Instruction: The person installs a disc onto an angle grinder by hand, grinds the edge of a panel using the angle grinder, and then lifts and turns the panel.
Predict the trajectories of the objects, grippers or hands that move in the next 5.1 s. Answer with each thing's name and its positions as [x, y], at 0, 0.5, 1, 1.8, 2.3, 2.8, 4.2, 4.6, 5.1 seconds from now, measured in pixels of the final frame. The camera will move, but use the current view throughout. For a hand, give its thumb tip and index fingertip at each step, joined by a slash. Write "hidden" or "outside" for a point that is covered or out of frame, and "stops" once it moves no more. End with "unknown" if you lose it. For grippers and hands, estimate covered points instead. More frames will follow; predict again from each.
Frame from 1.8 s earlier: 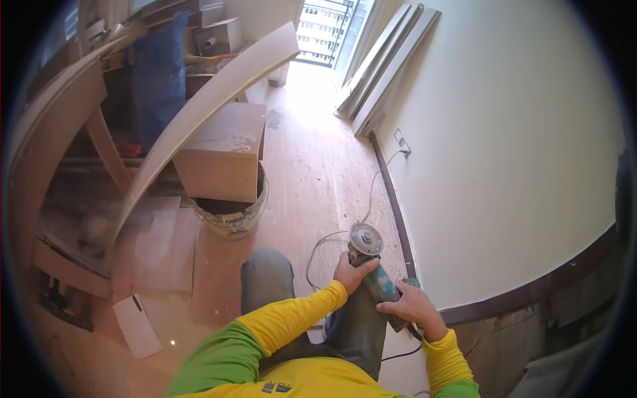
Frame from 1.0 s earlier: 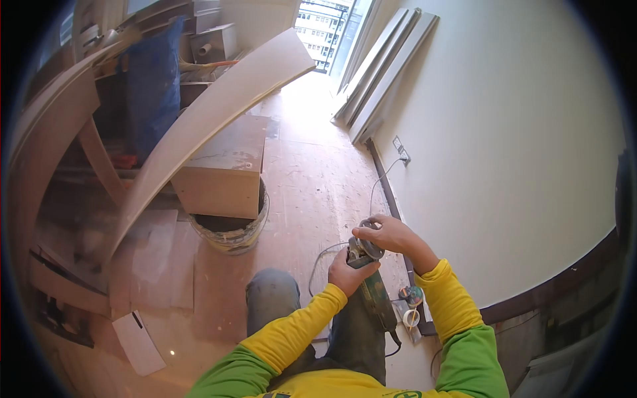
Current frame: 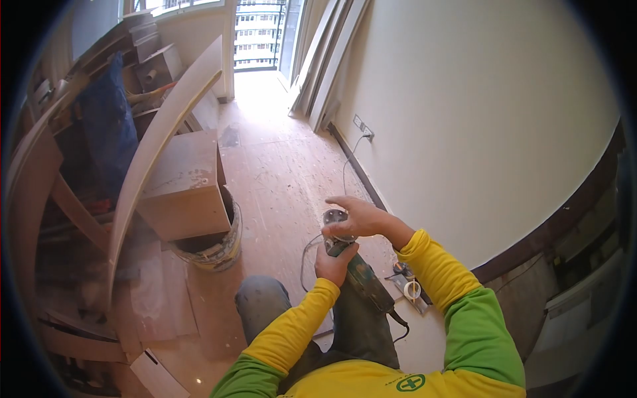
small metal lock nut: hidden hidden hidden hidden hidden hidden [352, 222] [350, 224] [376, 223]
left hand: [355, 245]/[337, 243] [357, 246]/[340, 241] [357, 245]/[338, 243] [356, 245]/[340, 241] [354, 244]/[340, 238] [357, 246]/[347, 236] stops
right hand: [327, 237]/[326, 206] [331, 227]/[342, 203] [326, 236]/[339, 210] [316, 226]/[338, 213] [330, 226]/[340, 218] [333, 238]/[331, 214] [356, 210]/[347, 202] [353, 222]/[351, 212] [364, 206]/[364, 217]

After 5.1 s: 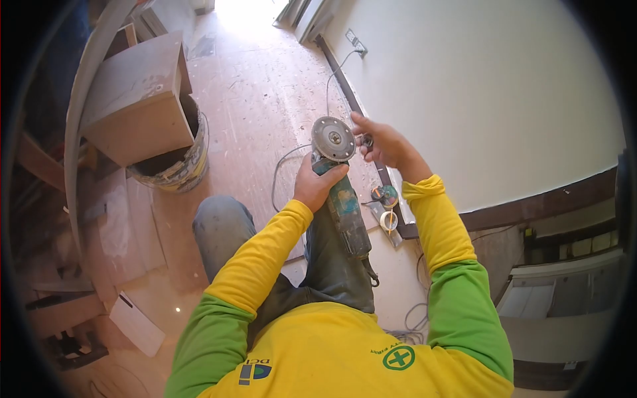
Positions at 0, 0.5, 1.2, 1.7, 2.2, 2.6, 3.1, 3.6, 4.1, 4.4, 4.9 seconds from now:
gray perforated metal disc: [333, 138] [387, 209] [360, 219] [360, 219] [360, 219] [360, 219] hidden hidden hidden hidden hidden
brown abrasive disc: hidden hidden [379, 178] [370, 170] [371, 148] [374, 127] [375, 138] [345, 164] [349, 153] [339, 166] [353, 123]
right hand: [354, 119]/[351, 131] [393, 203]/[393, 204] [358, 229]/[356, 233] [327, 204]/[337, 198] [351, 185]/[352, 189] [377, 150]/[380, 145] [387, 128]/[383, 125] [336, 156]/[336, 135] [336, 134]/[341, 136] [334, 137]/[334, 148] [359, 112]/[357, 111]

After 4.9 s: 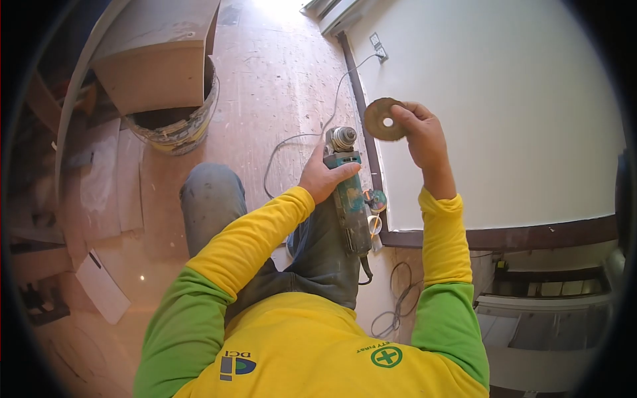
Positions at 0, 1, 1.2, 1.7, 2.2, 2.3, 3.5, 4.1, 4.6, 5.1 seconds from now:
brown abrasive disc: [387, 120] [357, 135] [358, 135] [358, 135] [359, 136] [358, 137] stops
small metal lock nut: hidden hidden hidden hidden [372, 123] [368, 122] [352, 132] stops
right hand: [392, 112]/[388, 111] [349, 158]/[350, 140] [359, 146]/[362, 129] [356, 146]/[355, 125] [377, 124]/[376, 114] [372, 125]/[370, 117] [359, 137]/[351, 123] [360, 139]/[352, 124] [361, 136]/[354, 123] [362, 134]/[357, 122]

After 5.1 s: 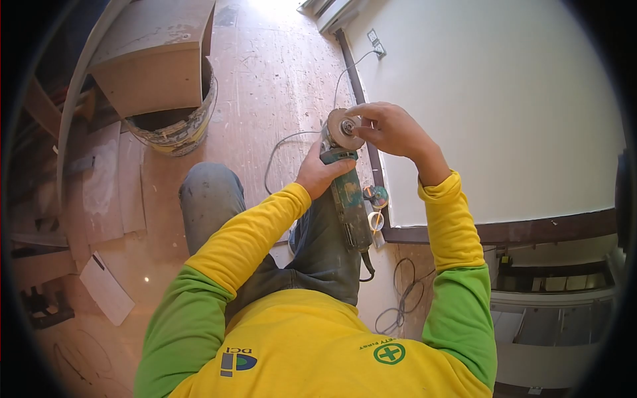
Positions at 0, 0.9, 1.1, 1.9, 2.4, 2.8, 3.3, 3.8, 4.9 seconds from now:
right hand: [358, 128]/[353, 116] [356, 126]/[355, 116] [353, 131]/[351, 121] [355, 123]/[356, 117] [359, 131]/[359, 122] [356, 129]/[353, 116] [353, 132]/[358, 122] [349, 136]/[360, 127] [336, 129]/[344, 114]

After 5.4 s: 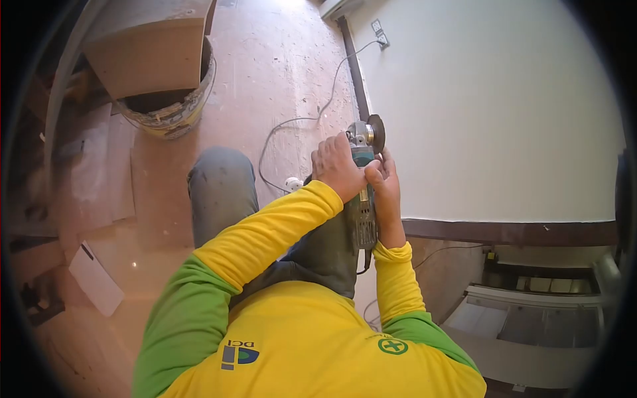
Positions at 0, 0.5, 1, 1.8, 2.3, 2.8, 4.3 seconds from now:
teal angle grinder: [362, 185] [363, 182] [379, 174] [312, 87] [433, 38] outside outside
brown abrasive disc: [376, 133] [374, 133] [389, 128] [298, 57] outside hidden hidden
left hand: [373, 163]/[346, 138] [371, 161]/[344, 135] [349, 161]/[336, 137] [317, 89]/[307, 96] [461, 41]/[416, 51] outside [454, 178]/[361, 230]
right hand: [371, 168]/[381, 147] [364, 167]/[389, 159] [369, 207]/[386, 170] [330, 97]/[313, 86] [452, 46]/[422, 39] outside outside

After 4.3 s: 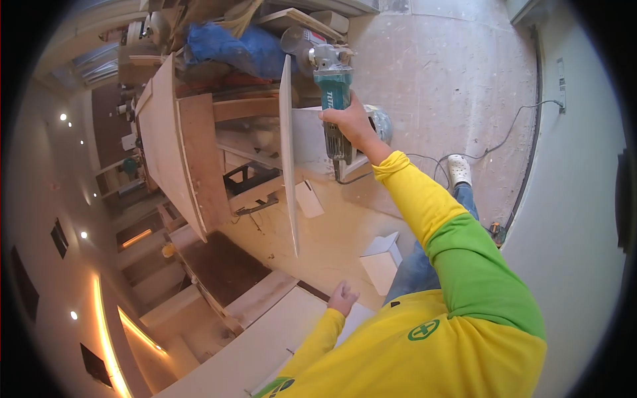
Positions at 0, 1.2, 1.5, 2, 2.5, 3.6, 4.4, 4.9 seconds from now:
teal angle grinder: [334, 98] [336, 106] [338, 89] [335, 105] [335, 170] [336, 160] [338, 196] [333, 226]
brown abrasive disc: [301, 48] [299, 77] [301, 45] [298, 73] [298, 134] [298, 127] [306, 178] [301, 216]
left hand: [357, 293]/[344, 282] [364, 311]/[350, 301] [368, 313]/[354, 304] [370, 314]/[357, 305] [368, 309]/[356, 298] [343, 321]/[334, 311] stops
right hand: [324, 112]/[334, 95] [332, 125]/[344, 99] [331, 104]/[342, 81] [327, 122]/[338, 100] [328, 187]/[338, 158] [328, 179]/[340, 147] [338, 216]/[345, 193] [340, 240]/[341, 219]

